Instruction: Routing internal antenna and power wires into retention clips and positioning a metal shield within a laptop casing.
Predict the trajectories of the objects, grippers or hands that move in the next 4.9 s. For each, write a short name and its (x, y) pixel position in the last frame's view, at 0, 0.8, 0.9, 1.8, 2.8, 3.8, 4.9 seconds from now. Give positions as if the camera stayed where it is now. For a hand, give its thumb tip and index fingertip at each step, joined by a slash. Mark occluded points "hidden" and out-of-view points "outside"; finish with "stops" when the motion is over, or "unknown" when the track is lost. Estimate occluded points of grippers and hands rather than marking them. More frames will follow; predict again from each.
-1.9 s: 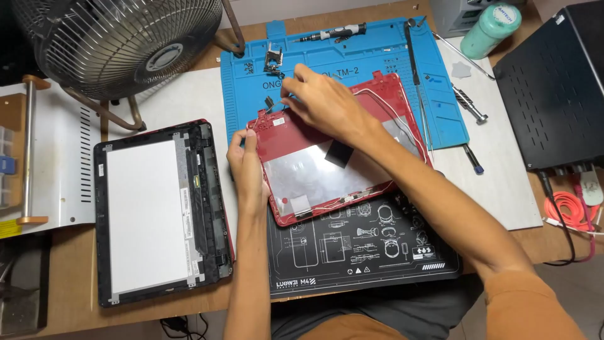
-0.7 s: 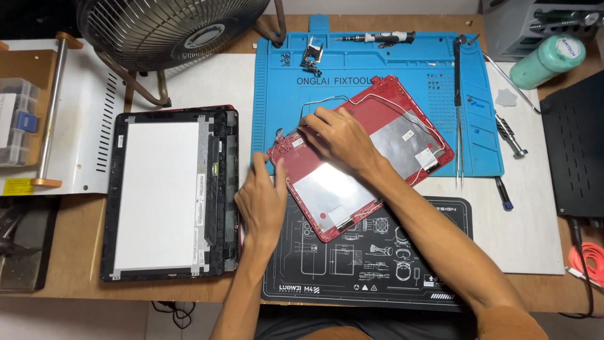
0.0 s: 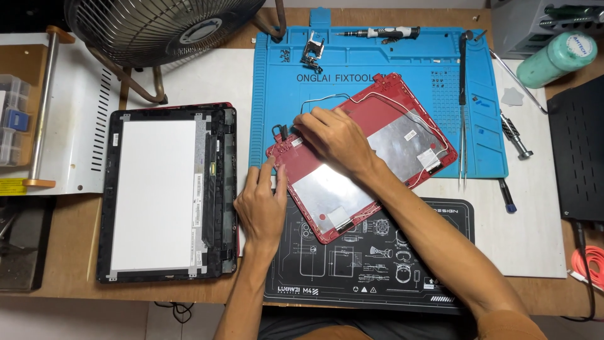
left hand: (284, 168)/(276, 161) (283, 168)/(277, 161) (282, 168)/(276, 161) (281, 166)/(276, 159) (281, 173)/(284, 161) (285, 170)/(285, 158) (283, 175)/(287, 155)
right hand: (300, 128)/(298, 125) (284, 132)/(283, 129) (284, 137)/(286, 132) (309, 145)/(317, 141) (308, 143)/(317, 144) (308, 144)/(314, 142) (299, 151)/(305, 150)

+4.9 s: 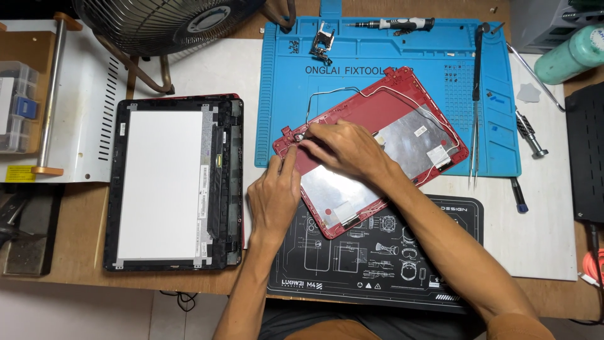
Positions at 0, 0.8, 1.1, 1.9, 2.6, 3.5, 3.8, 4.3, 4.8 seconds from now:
left hand: (290, 168)/(295, 149) (293, 162)/(292, 146) (302, 162)/(296, 140) stops
right hand: (307, 144)/(313, 143) (304, 131)/(299, 127) (303, 133)/(293, 127) (309, 130)/(294, 125) (312, 131)/(299, 126) (313, 128)/(303, 122) (316, 125)/(308, 123) (312, 132)/(302, 121) (303, 131)/(299, 119)

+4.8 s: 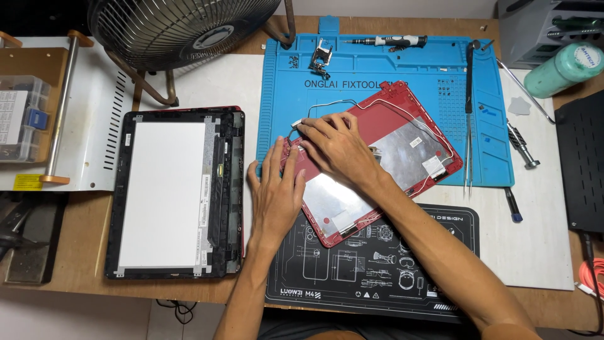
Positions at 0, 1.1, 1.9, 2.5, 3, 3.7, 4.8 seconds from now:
red laptop lid casing with attached wires: (366, 162) (369, 168) (371, 184) (387, 207) (379, 167) (382, 142) (381, 179)
left hand: (304, 172)/(297, 151) (315, 188)/(278, 149) (322, 211)/(304, 200) (332, 215)/(341, 193) (343, 222)/(334, 184) (397, 227)/(373, 180) (291, 180)/(310, 175)
right hand: (302, 142)/(299, 130) (317, 133)/(312, 125) (326, 125)/(324, 120) (349, 117)/(340, 114) (440, 104)/(437, 72) (422, 81)/(412, 86) (399, 100)/(394, 96)

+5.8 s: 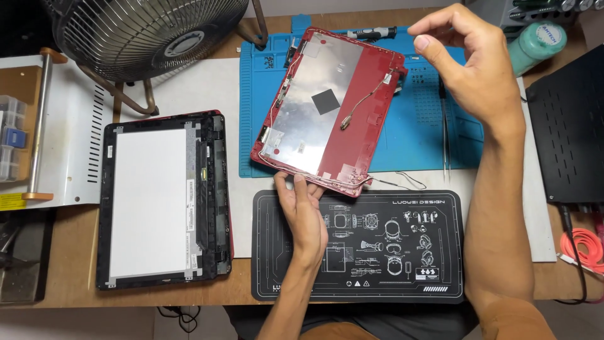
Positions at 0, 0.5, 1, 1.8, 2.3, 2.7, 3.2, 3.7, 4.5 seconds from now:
red laptop lid casing with attached wires: (330, 110) (339, 108) (343, 112) (343, 109) (342, 104) (342, 104) (345, 101) stops
left hand: (298, 176)/(296, 172) (315, 174)/(311, 167) (313, 204)/(313, 182) (290, 106)/(288, 112) (287, 107)/(286, 116) (291, 110)/(286, 120) (293, 111)/(290, 112) (291, 113)/(297, 112) (297, 116)/(305, 107)
right hand: (419, 39)/(413, 33) (418, 42)/(414, 36) (340, 102)/(337, 96) (295, 175)/(301, 171) (303, 165)/(305, 163) (300, 166)/(299, 166) (301, 165)/(300, 167) (311, 167)/(307, 164) (306, 163)/(312, 156)

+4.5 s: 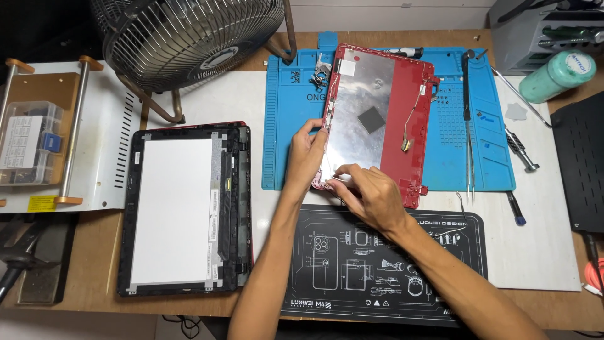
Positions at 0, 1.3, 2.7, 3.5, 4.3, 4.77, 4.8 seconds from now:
left hand: (323, 133)/(331, 125) (320, 139)/(328, 130) (322, 143)/(330, 133) (319, 138)/(332, 130) (322, 148)/(331, 131) stops
right hand: (333, 182)/(339, 175) (343, 179)/(330, 173) (338, 176)/(338, 173) (347, 170)/(346, 168) (342, 174)/(339, 170) stops

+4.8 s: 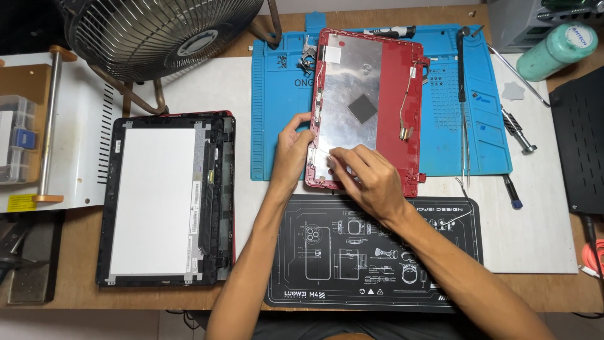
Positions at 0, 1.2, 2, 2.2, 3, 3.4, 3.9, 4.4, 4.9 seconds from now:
left hand: (312, 136)/(321, 117) (312, 135)/(318, 132) (319, 142)/(326, 127) (324, 145)/(332, 123) (315, 139)/(328, 120) (315, 142)/(330, 120) (315, 145)/(330, 123) (316, 136)/(325, 114) (313, 133)/(317, 113)

